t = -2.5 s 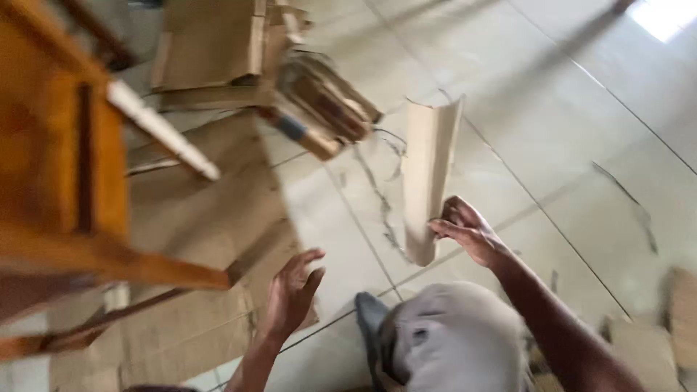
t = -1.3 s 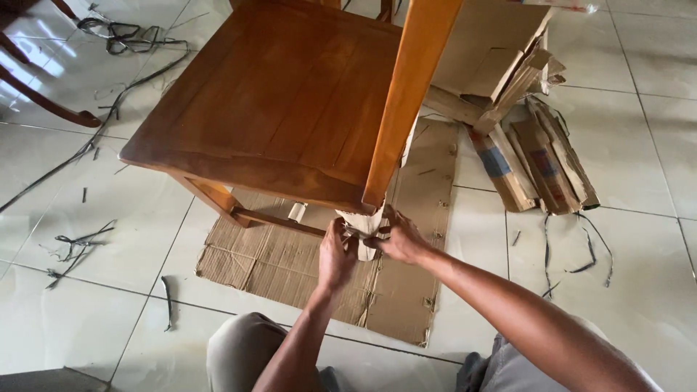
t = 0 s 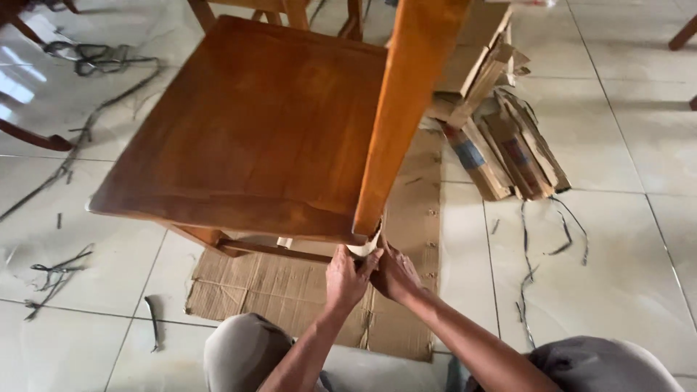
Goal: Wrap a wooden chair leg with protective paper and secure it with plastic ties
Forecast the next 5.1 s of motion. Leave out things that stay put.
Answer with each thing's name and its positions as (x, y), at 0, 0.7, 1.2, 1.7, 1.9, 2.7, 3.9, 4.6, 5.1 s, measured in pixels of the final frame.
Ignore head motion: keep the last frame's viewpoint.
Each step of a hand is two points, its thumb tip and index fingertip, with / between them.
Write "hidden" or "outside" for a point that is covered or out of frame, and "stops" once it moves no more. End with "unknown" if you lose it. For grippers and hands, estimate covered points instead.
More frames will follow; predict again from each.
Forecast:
curved cardboard wrap: (365, 248) (359, 256) (358, 260) (358, 263) (356, 264) (360, 266) (375, 250) stops
long black plastic tie: (529, 272) (529, 272) (529, 272) (529, 272) (529, 272) (529, 272) (533, 267) (494, 253) (519, 257)
left hand: (379, 255)/(357, 247) (384, 261)/(344, 244) (379, 266)/(347, 253) (379, 277)/(336, 257) (376, 282)/(336, 261) (377, 284)/(338, 263) (457, 342)/(450, 330) (439, 312)/(430, 313) (458, 350)/(460, 358)
right hand: (372, 275)/(372, 227) (375, 280)/(390, 242) (371, 280)/(381, 249) (373, 297)/(382, 264) (374, 296)/(387, 264) (380, 297)/(395, 268) (515, 332)/(517, 331) (440, 339)/(437, 333) (492, 316)/(477, 316)

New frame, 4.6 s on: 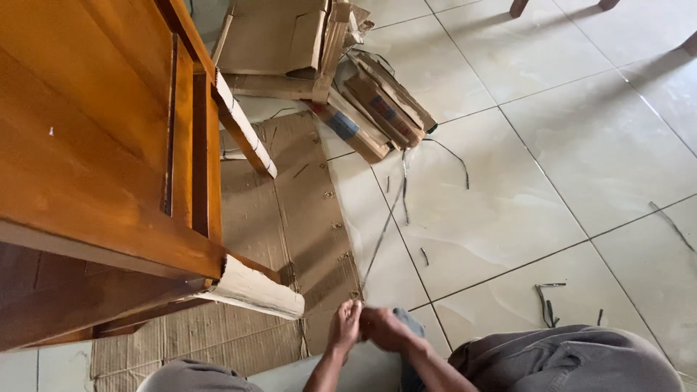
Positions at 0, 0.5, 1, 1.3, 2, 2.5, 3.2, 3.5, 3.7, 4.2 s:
long black plastic tie: (388, 222) (409, 216) (436, 194) (431, 192) (436, 181) stops
bunch of black plastic ties: (547, 306) (547, 306) (547, 306) (547, 306) (547, 306) (570, 343) (478, 291) (457, 285) stops
left hand: (358, 302)/(354, 304) (384, 332)/(389, 338) (372, 315)/(369, 297) (388, 319)/(384, 302) (442, 340)/(443, 327) (439, 340)/(440, 327) (436, 338)/(438, 325) (426, 336)/(426, 323) (422, 339)/(423, 326) (411, 344)/(410, 331)
right hand: (365, 329)/(360, 326) (402, 284)/(392, 289) (447, 207)/(448, 208) (489, 228)/(502, 223) (548, 360)/(598, 366) (545, 369)/(548, 367) (493, 288)/(497, 275) (521, 280)/(523, 278) (497, 296)/(497, 292) (487, 301)/(477, 289)

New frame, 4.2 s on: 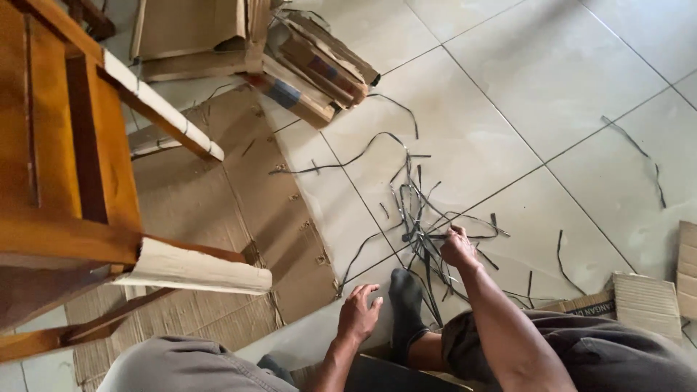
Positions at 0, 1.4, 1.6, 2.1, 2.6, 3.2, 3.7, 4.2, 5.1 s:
curved cardboard wrap: (198, 270) (198, 270) (198, 270) (198, 270) (198, 270) (198, 270) (182, 270) (182, 271) (185, 283)
short black plastic tie: (438, 236) (445, 202) (451, 200) (329, 295) (280, 289) (279, 310) (175, 298) (169, 293) (155, 289)
short black plastic tie: hidden hidden hidden (333, 292) (339, 261) (321, 249) stops
left hand: (378, 301)/(377, 289) (367, 310)/(364, 296) (362, 306)/(360, 293) (314, 283)/(318, 273) (284, 296)/(282, 292) (272, 306)/(267, 302) (132, 303)/(151, 273) (196, 282)/(165, 270) (143, 274)/(157, 260)
right hand: (452, 247)/(443, 238) (445, 210)/(447, 209) (450, 205)/(455, 203) (332, 264)/(329, 253) (351, 269)/(353, 265) (271, 288)/(273, 286) (171, 298)/(171, 269) (151, 300)/(161, 270) (140, 302)/(136, 274)

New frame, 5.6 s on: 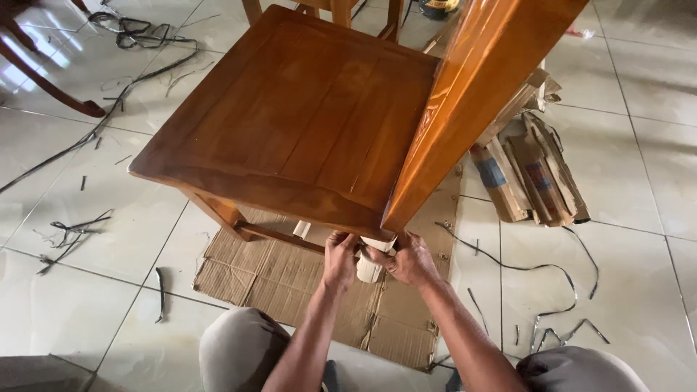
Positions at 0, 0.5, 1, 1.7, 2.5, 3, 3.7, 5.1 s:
short black plastic tie: (362, 246) (364, 248) (369, 259) (379, 255) (378, 254) (379, 254) (375, 268) (377, 261)
left hand: (363, 230)/(362, 224) (342, 236)/(344, 240) (355, 256)/(356, 261) (370, 261)/(374, 262) (376, 264)/(378, 261) (377, 262)/(378, 259) (377, 272)/(376, 271) (371, 272)/(367, 269)
right hand: (372, 253)/(381, 234) (372, 254)/(380, 235) (372, 251)/(388, 230) (386, 258)/(392, 255) (388, 267)/(389, 256) (382, 290)/(385, 276) (385, 294)/(382, 288) (381, 271)/(381, 261)

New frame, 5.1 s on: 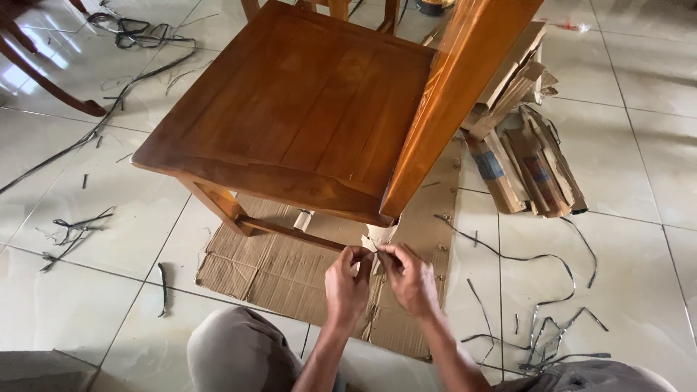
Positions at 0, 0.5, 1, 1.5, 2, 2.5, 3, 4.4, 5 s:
left hand: (370, 260)/(366, 256) (355, 245)/(370, 246) (354, 243)/(373, 249) (370, 257)/(376, 248) (369, 255)/(368, 254) (360, 247)/(361, 246) (360, 251)/(364, 247) (372, 258)/(375, 250) (377, 251)/(381, 245)
right hand: (379, 258)/(379, 249) (383, 258)/(384, 252) (384, 254)/(393, 250) (383, 257)/(383, 250) (390, 252)/(393, 247) (400, 236)/(398, 237) (400, 252)/(391, 245) (381, 254)/(378, 245) (384, 249)/(381, 248)

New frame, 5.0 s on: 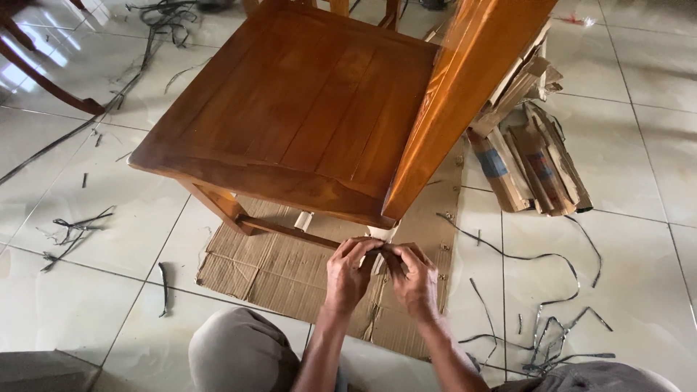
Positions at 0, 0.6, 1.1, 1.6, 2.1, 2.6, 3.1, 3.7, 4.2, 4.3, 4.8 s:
short black plastic tie: (486, 307) (486, 307) (486, 307) (486, 307) (486, 307) (486, 307) (486, 307) (486, 307) (497, 305) (491, 284) (433, 286)
left hand: (378, 254)/(382, 248) (378, 251)/(379, 247) (380, 251)/(379, 248) (376, 253)/(377, 250) (373, 250)/(373, 247) (368, 249)/(369, 242) (367, 243)/(369, 239) (402, 288)/(399, 292) (411, 294)/(407, 297) (413, 294)/(411, 296) (430, 287)/(426, 290)
right hand: (385, 251)/(382, 251) (389, 253)/(388, 249) (385, 253)/(383, 248) (384, 252)/(383, 250) (389, 251)/(388, 249) (396, 256)/(399, 253) (426, 259)/(427, 257) (494, 335)/(488, 336) (489, 314)/(489, 313) (484, 299)/(485, 296) (429, 298)/(427, 292)

